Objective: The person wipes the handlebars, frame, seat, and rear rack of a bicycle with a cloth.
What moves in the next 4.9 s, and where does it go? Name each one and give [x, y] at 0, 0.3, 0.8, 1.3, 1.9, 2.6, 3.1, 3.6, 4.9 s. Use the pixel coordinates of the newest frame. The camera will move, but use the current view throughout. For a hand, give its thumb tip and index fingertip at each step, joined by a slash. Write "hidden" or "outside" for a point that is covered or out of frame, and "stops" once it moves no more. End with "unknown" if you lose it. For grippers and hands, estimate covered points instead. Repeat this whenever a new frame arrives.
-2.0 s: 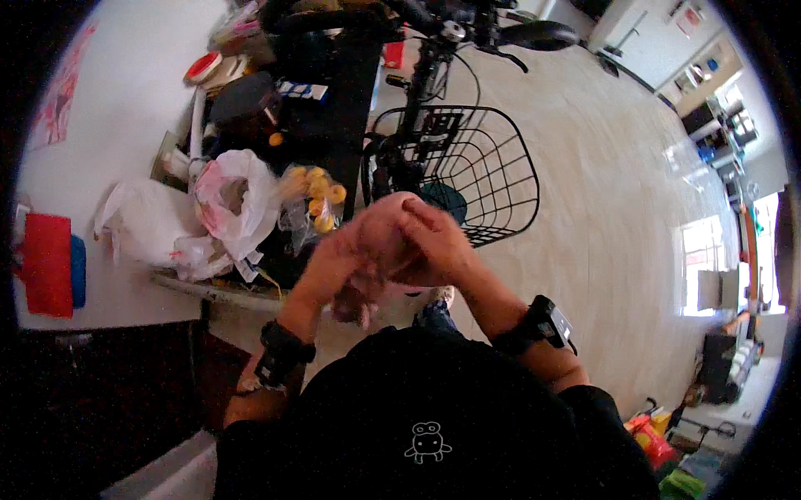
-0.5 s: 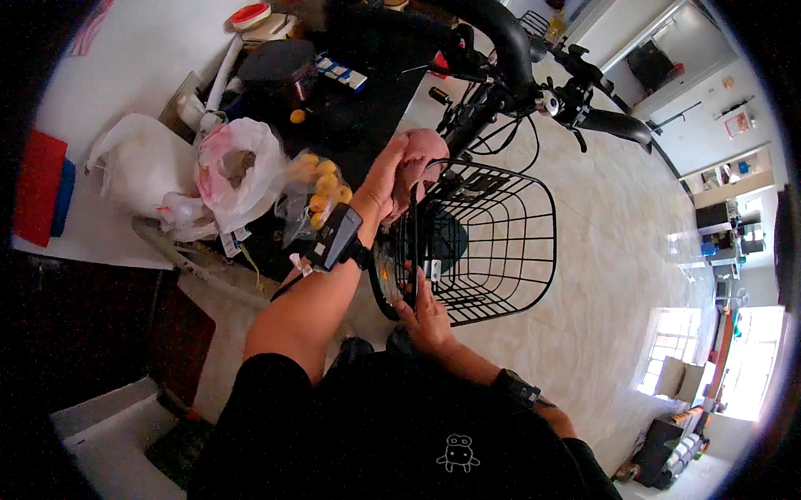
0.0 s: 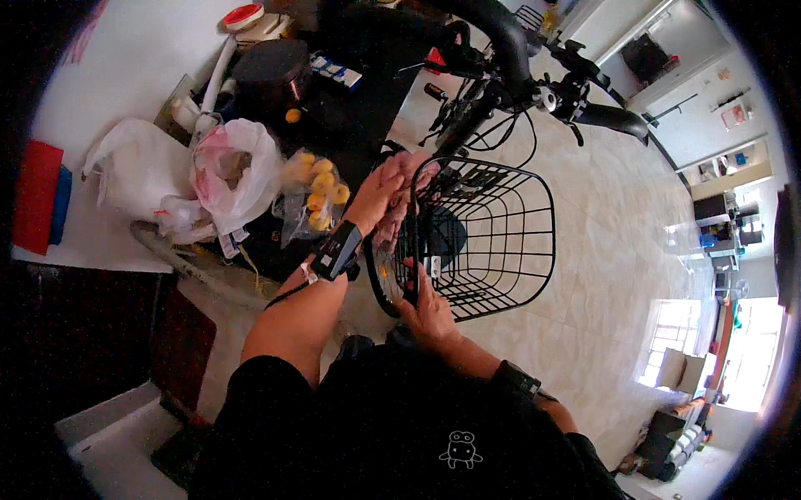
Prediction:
pink cloth: [403, 190] [394, 209] [394, 244] [393, 268] [389, 256] [458, 158] [441, 136] [469, 167] [534, 233]
black bicycle with wire basket: [469, 119] [466, 127] [449, 134] [454, 137] [457, 134] [504, 115] [513, 128] [536, 129] [504, 129]
left hand: [403, 169]/[407, 164] [396, 218]/[400, 217] [403, 232]/[402, 218] [409, 270]/[409, 246] [393, 242]/[403, 239] [444, 177]/[448, 168] [449, 136]/[454, 112] [480, 233]/[489, 220] [403, 182]/[406, 156]
right hand: [396, 300]/[419, 260] [411, 292]/[426, 259] [418, 290]/[427, 257] [420, 288]/[429, 260] [418, 288]/[427, 259] [399, 294]/[422, 255] [391, 305]/[405, 249] [499, 207]/[507, 168] [562, 217]/[559, 210]

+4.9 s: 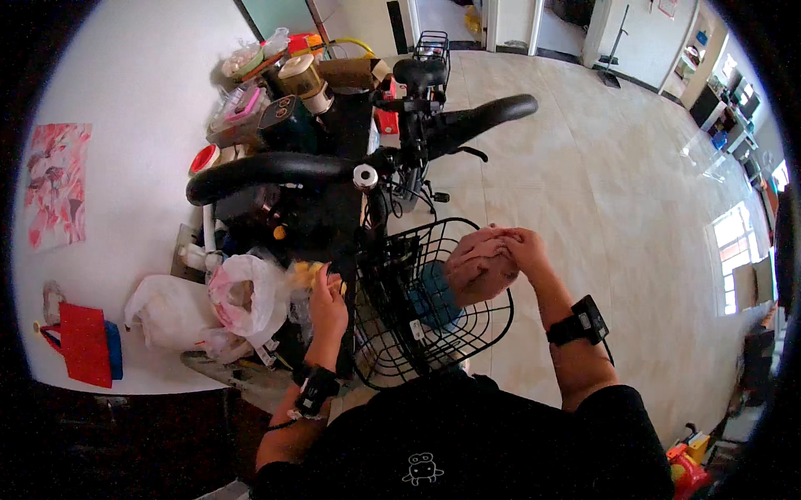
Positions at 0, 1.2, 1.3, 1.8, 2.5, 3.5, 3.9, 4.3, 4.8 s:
pink cloth: [479, 265] [486, 310] [485, 321] [544, 114] [470, 149] [492, 179] [448, 136] [462, 149] [500, 162]
black bicycle with wire basket: [398, 194] [399, 180] [402, 176] [402, 182] [394, 187] [393, 189] [391, 188] [395, 191] [399, 189]
left hand: [334, 283]/[327, 262] [337, 275]/[327, 254] [337, 272]/[329, 252] [332, 282]/[320, 262] [322, 289]/[312, 270] [326, 325]/[308, 316] [324, 327]/[308, 319] [318, 332]/[303, 325] [337, 312]/[316, 299]
right hand: [499, 237]/[496, 230] [470, 345]/[460, 322] [476, 355]/[463, 337] [572, 122]/[569, 102] [482, 134]/[482, 128] [495, 132]/[481, 133] [455, 119]/[451, 107] [468, 126]/[463, 115] [529, 141]/[514, 123]

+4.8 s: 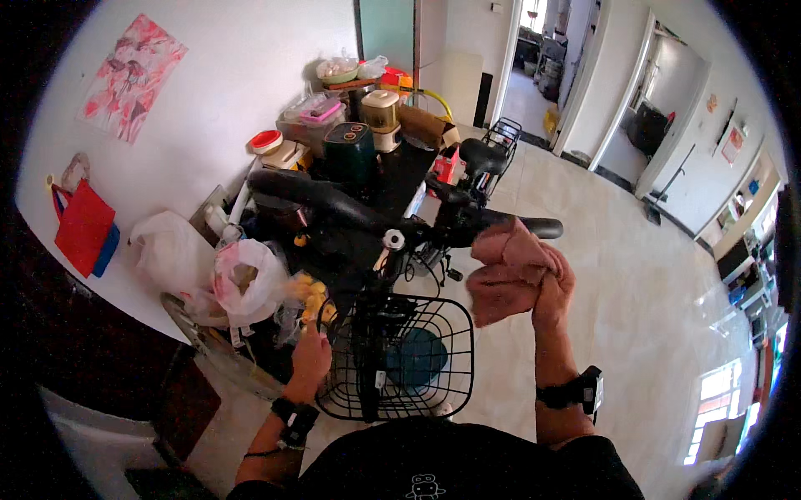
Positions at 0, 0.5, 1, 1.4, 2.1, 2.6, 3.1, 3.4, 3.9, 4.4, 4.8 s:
pink cloth: [511, 270] [337, 208] [292, 191] [275, 226] [273, 244] [293, 217] [322, 171] [340, 199] [341, 253] [408, 236] [413, 270]
black bicycle with wire basket: [419, 256] [413, 250] [393, 257] [385, 269] [392, 256] [409, 259] [412, 251] [413, 255] [418, 253] [434, 260] [431, 253]
left hand: [320, 334]/[307, 315] [334, 340]/[322, 315] [341, 348]/[333, 315] [344, 347]/[333, 314] [251, 232]/[257, 217] [297, 199]/[294, 190] [329, 187]/[323, 170] [344, 240]/[338, 217] [350, 252]/[338, 230] [425, 258]/[421, 224] [424, 299]/[425, 274]
right hand: [542, 261]/[537, 240] [361, 206]/[372, 157] [306, 182]/[283, 148] [287, 240]/[265, 223] [401, 330]/[395, 304] [470, 363]/[468, 343] [447, 378]/[450, 353] [450, 374]/[451, 352] [448, 374]/[448, 358] [444, 375]/[443, 360] [442, 378]/[439, 365]

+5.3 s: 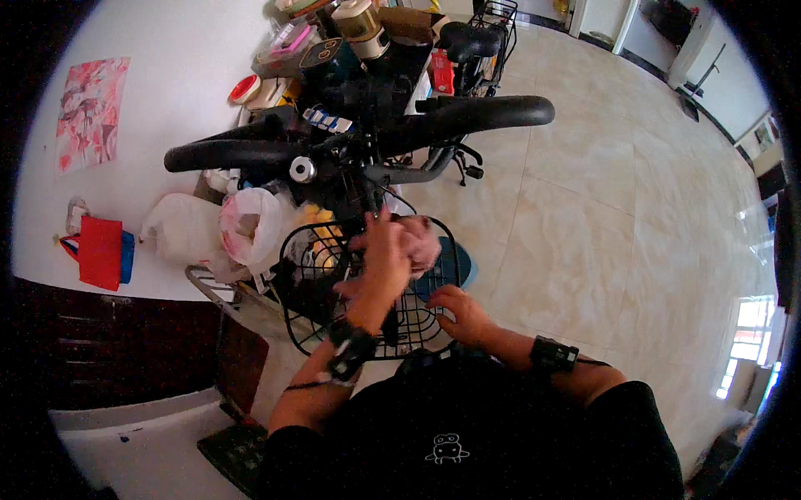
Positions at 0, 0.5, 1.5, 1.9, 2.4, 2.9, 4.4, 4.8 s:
pink cloth: [407, 250] [419, 327] [407, 349] [434, 373] [432, 358] [507, 311] [547, 204] [546, 221]
black bicycle with wire basket: [398, 172] [396, 180] [386, 181] [386, 181] [400, 171] [415, 172] [471, 122] [465, 124]
left hand: [399, 245]/[399, 225] [413, 335]/[427, 324] [401, 373]/[412, 358] [407, 372]/[405, 356] [418, 312]/[392, 292] [421, 289]/[410, 267] [492, 249]/[476, 237] [474, 212]/[467, 203]
right hand: [439, 315]/[430, 301] [457, 328]/[452, 317] [451, 326]/[448, 317] [402, 377]/[394, 360] [424, 355]/[406, 344] [486, 299]/[486, 301] [532, 208]/[492, 187] [538, 218]/[484, 197]

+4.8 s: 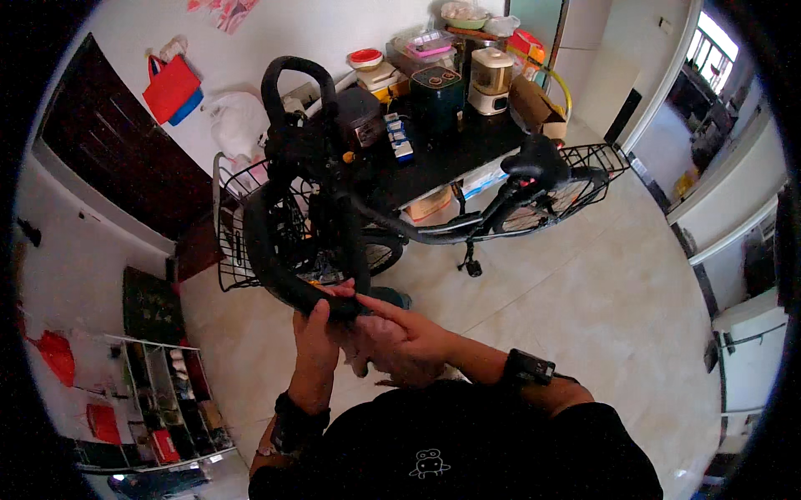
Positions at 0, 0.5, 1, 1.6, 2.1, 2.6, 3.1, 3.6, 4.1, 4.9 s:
pink cloth: [390, 350] [464, 312] [507, 199] [503, 190] [490, 203] [370, 257] [426, 284] [382, 302] [410, 305] [427, 227]
black bicycle with wire basket: [407, 231] [406, 219] [437, 171] [415, 186] [409, 190] [403, 224] [396, 200] [384, 199] [383, 218] [409, 198]
left hand: [325, 295]/[335, 285] [329, 303]/[334, 294] [292, 297]/[302, 298] [266, 369]/[278, 363] [292, 378]/[297, 371] [313, 376]/[317, 366] [303, 391]/[286, 381] [319, 412]/[293, 401] [311, 443]/[289, 425] [301, 425]/[284, 402]
right hand: [384, 342]/[366, 293] [477, 283]/[472, 273] [532, 165]/[520, 171] [524, 158]/[510, 164] [495, 173]/[478, 179] [354, 239]/[348, 214] [407, 281]/[404, 281] [354, 300]/[348, 291] [398, 286]/[394, 290] [416, 232]/[410, 227]

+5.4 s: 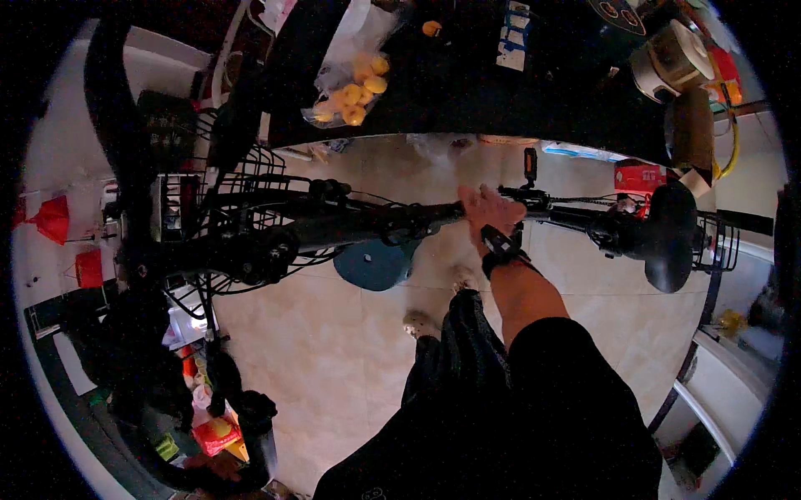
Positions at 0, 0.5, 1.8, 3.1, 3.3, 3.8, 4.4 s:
pink cloth: [491, 210] [492, 223] [375, 256] [640, 220] [631, 238] [642, 232] [714, 223]
black bicycle with wire basket: [419, 219] [418, 223] [367, 397] [456, 220] [429, 224] [445, 212] [453, 218]
left hand: [188, 475]/[181, 449] [194, 479]/[185, 452] [204, 444]/[203, 430] [189, 403]/[177, 407] [201, 408]/[182, 424] [203, 407]/[181, 426] [205, 406]/[179, 439]
right hand: [475, 204]/[478, 190] [481, 218]/[475, 227] [371, 276]/[352, 248] [663, 239]/[667, 216] [654, 229]/[667, 203] [671, 246]/[673, 232] [701, 223]/[702, 203]

